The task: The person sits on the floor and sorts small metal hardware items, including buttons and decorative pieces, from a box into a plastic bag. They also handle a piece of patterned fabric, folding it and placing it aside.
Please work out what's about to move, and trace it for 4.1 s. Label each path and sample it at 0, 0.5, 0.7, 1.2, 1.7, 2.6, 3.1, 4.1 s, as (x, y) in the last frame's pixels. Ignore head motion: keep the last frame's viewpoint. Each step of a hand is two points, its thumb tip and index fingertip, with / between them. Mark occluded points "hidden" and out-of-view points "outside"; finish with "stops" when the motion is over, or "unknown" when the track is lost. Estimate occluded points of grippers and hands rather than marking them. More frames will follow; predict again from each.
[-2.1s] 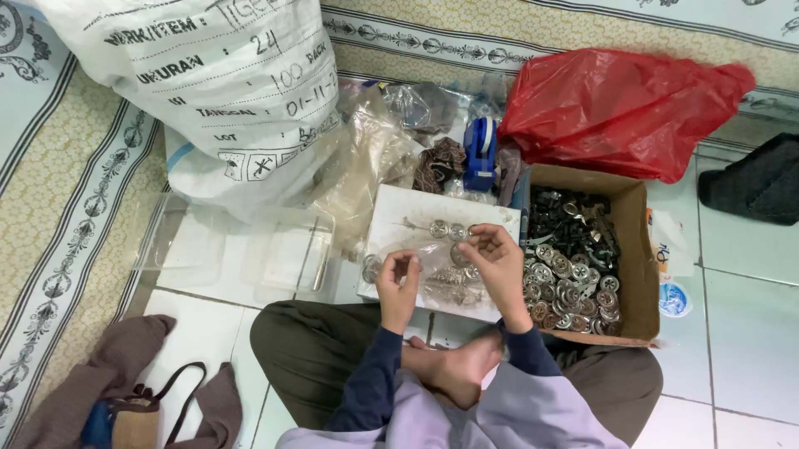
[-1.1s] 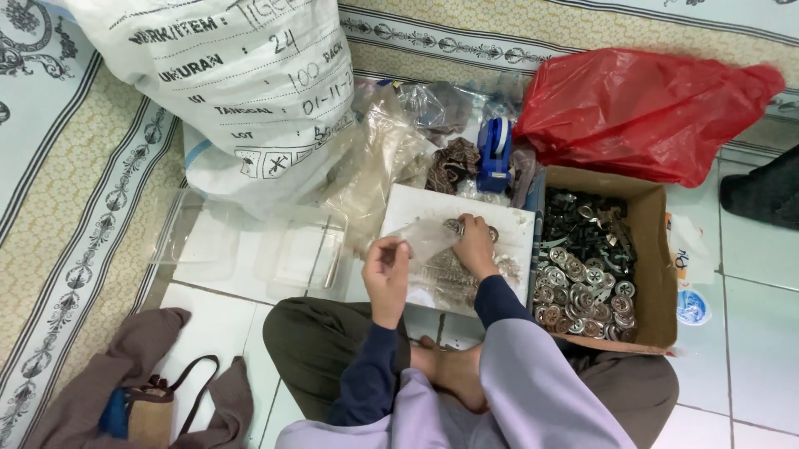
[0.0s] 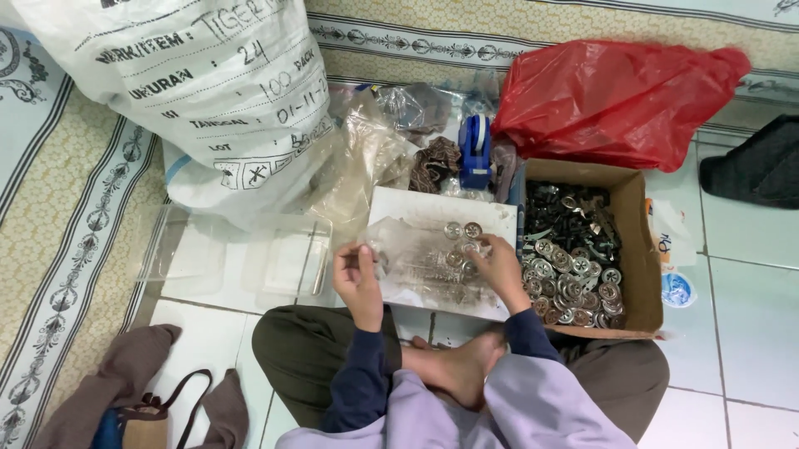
small clear plastic bag: (399, 244) (439, 254) (439, 256) (433, 255) (429, 237) (439, 253) (427, 243) (444, 258)
round silver metal button: (454, 258) (454, 258) (454, 258) (454, 258) (454, 258) (454, 258) (454, 258) (493, 241)
round silver metal button: (469, 251) (469, 251) (469, 251) (469, 251) (474, 253) (487, 235) hidden hidden
round silver metal button: (474, 266) (477, 266) (497, 251) hidden hidden hidden hidden hidden
left hand: (363, 248)/(364, 247) (428, 255)/(427, 254) (437, 259)/(436, 256) (419, 257)/(419, 256) (408, 238)/(407, 240) (432, 253)/(431, 253) (406, 249)/(405, 250) (450, 258)/(450, 257)
right hand: (466, 249)/(476, 239) (464, 274)/(470, 267) (489, 248)/(493, 238) (486, 227)/(496, 211) (459, 257)/(473, 248) (494, 240)/(502, 233) (488, 222)/(483, 217) (497, 242)/(504, 237)

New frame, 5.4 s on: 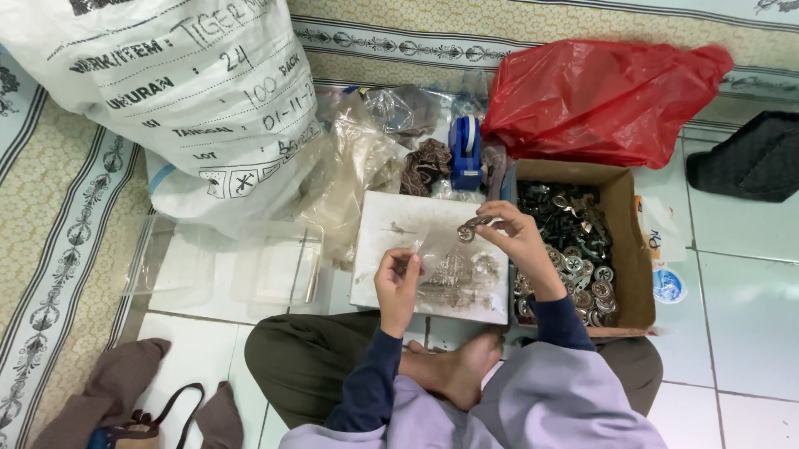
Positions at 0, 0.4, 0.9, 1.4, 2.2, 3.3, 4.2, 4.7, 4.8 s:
small clear plastic bag: (434, 249) (423, 245) (419, 247) (444, 256) (446, 263) (466, 255) (466, 245) stops
left hand: (416, 256)/(415, 255) (395, 256)/(395, 255) (390, 257)/(391, 260) (428, 269)/(426, 268) (411, 241)/(422, 238) (452, 264)/(444, 235) (458, 264)/(449, 254) (447, 262)/(439, 254) (456, 268)/(450, 259)
right hand: (475, 228)/(475, 218) (471, 209)/(469, 195) (467, 246)/(472, 238) (467, 250)/(463, 243) (466, 261)/(453, 256) (476, 262)/(469, 256) (471, 272)/(476, 250) (472, 265)/(470, 235) (482, 262)/(473, 235)

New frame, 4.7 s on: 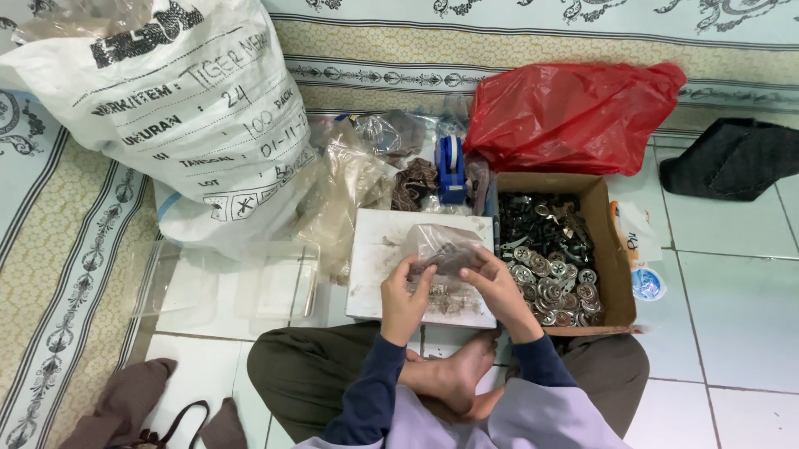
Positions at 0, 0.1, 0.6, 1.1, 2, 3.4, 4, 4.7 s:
small clear plastic bag: (444, 251) (444, 254) (445, 258) (443, 257) (446, 264) (447, 274) (448, 269) (443, 266)
left hand: (431, 268)/(424, 262) (440, 274)/(433, 265) (428, 271)/(423, 265) (429, 279)/(423, 268) (445, 277)/(441, 261) (429, 273)/(430, 264) (420, 269)/(423, 270) (427, 273)/(424, 267)
right hand: (455, 270)/(452, 242) (464, 267)/(456, 242) (446, 276)/(443, 271) (458, 283)/(462, 254) (454, 282)/(449, 273) (470, 268)/(464, 259) (484, 260)/(472, 261) (466, 259)/(461, 250)

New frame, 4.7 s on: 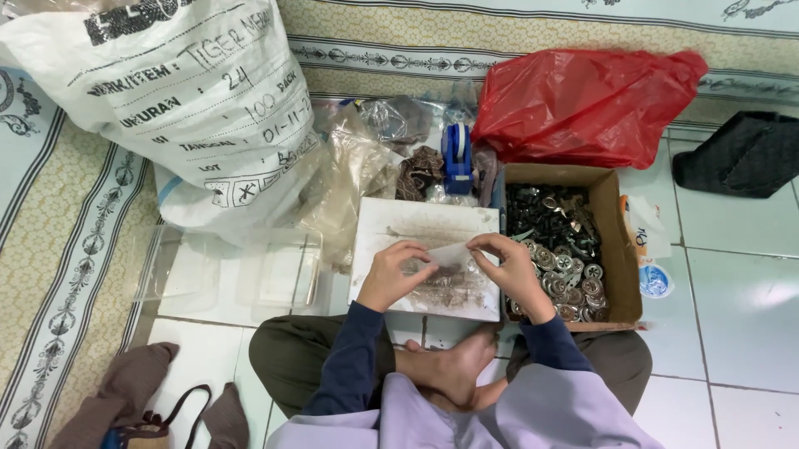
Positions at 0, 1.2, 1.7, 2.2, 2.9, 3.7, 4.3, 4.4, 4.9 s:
small clear plastic bag: (449, 259) (448, 264) (447, 265) (448, 267) (451, 273) (448, 275) (463, 273) stops
left hand: (433, 266)/(430, 260) (426, 269)/(420, 263) (420, 266)/(426, 265) (429, 270)/(423, 268) (429, 279)/(434, 277) (431, 278)/(434, 269) (455, 263)/(457, 261) (463, 266)/(468, 260) (455, 271)/(459, 253)
right hand: (474, 252)/(468, 244) (475, 259)/(467, 252) (477, 259)/(470, 259) (474, 260)/(464, 250) (477, 273)/(474, 276) (469, 274)/(462, 267) (492, 262)/(487, 252) (501, 259)/(493, 252) (490, 269)/(486, 273)

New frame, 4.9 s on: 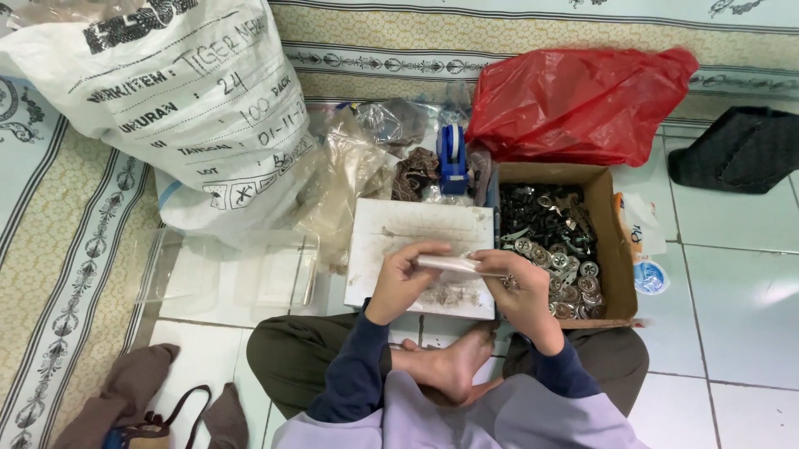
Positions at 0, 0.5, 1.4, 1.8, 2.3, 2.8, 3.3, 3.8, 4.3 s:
small clear plastic bag: (454, 268) (453, 267) (450, 275) (444, 273) (455, 271) (456, 272) (454, 258) (438, 273) (445, 273)
left hand: (445, 264)/(448, 247) (454, 271)/(454, 239) (447, 256)/(448, 287) (436, 258)/(436, 277) (436, 256)/(443, 271) (433, 258)/(443, 275) (424, 254)/(405, 248) (428, 260)/(439, 274) (438, 275)/(444, 293)
right hand: (479, 261)/(475, 265) (491, 257)/(474, 268) (469, 262)/(462, 257) (470, 260)/(452, 265) (460, 277)/(460, 272) (498, 278)/(463, 259) (470, 253)/(463, 243) (456, 318)/(446, 284) (449, 289)/(451, 277)

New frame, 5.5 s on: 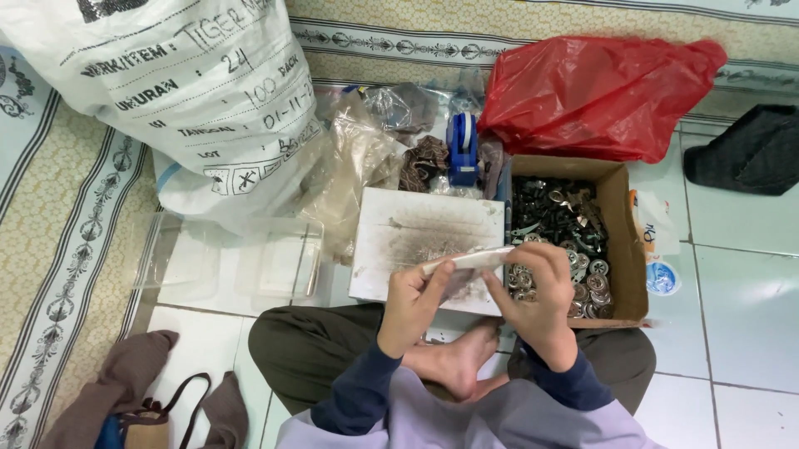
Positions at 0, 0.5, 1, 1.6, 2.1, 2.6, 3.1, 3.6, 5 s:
small clear plastic bag: (463, 267) (457, 267) (459, 266) (460, 268) (462, 265) (461, 262) (455, 271) (444, 277) (450, 262)
left hand: (449, 266)/(463, 267) (455, 270)/(461, 254) (455, 273)/(463, 257) (464, 276)/(467, 256) (461, 273)/(467, 254) (440, 264)/(448, 253) (450, 273)/(457, 265) (449, 291)/(452, 256) (437, 261)/(441, 255)
right hand: (487, 270)/(505, 255) (466, 272)/(474, 265) (473, 268)/(475, 267) (470, 265)/(473, 266) (482, 253)/(481, 258) (487, 261)/(493, 254) (483, 282)/(471, 279) (471, 283)/(473, 277) (461, 264)/(461, 258)

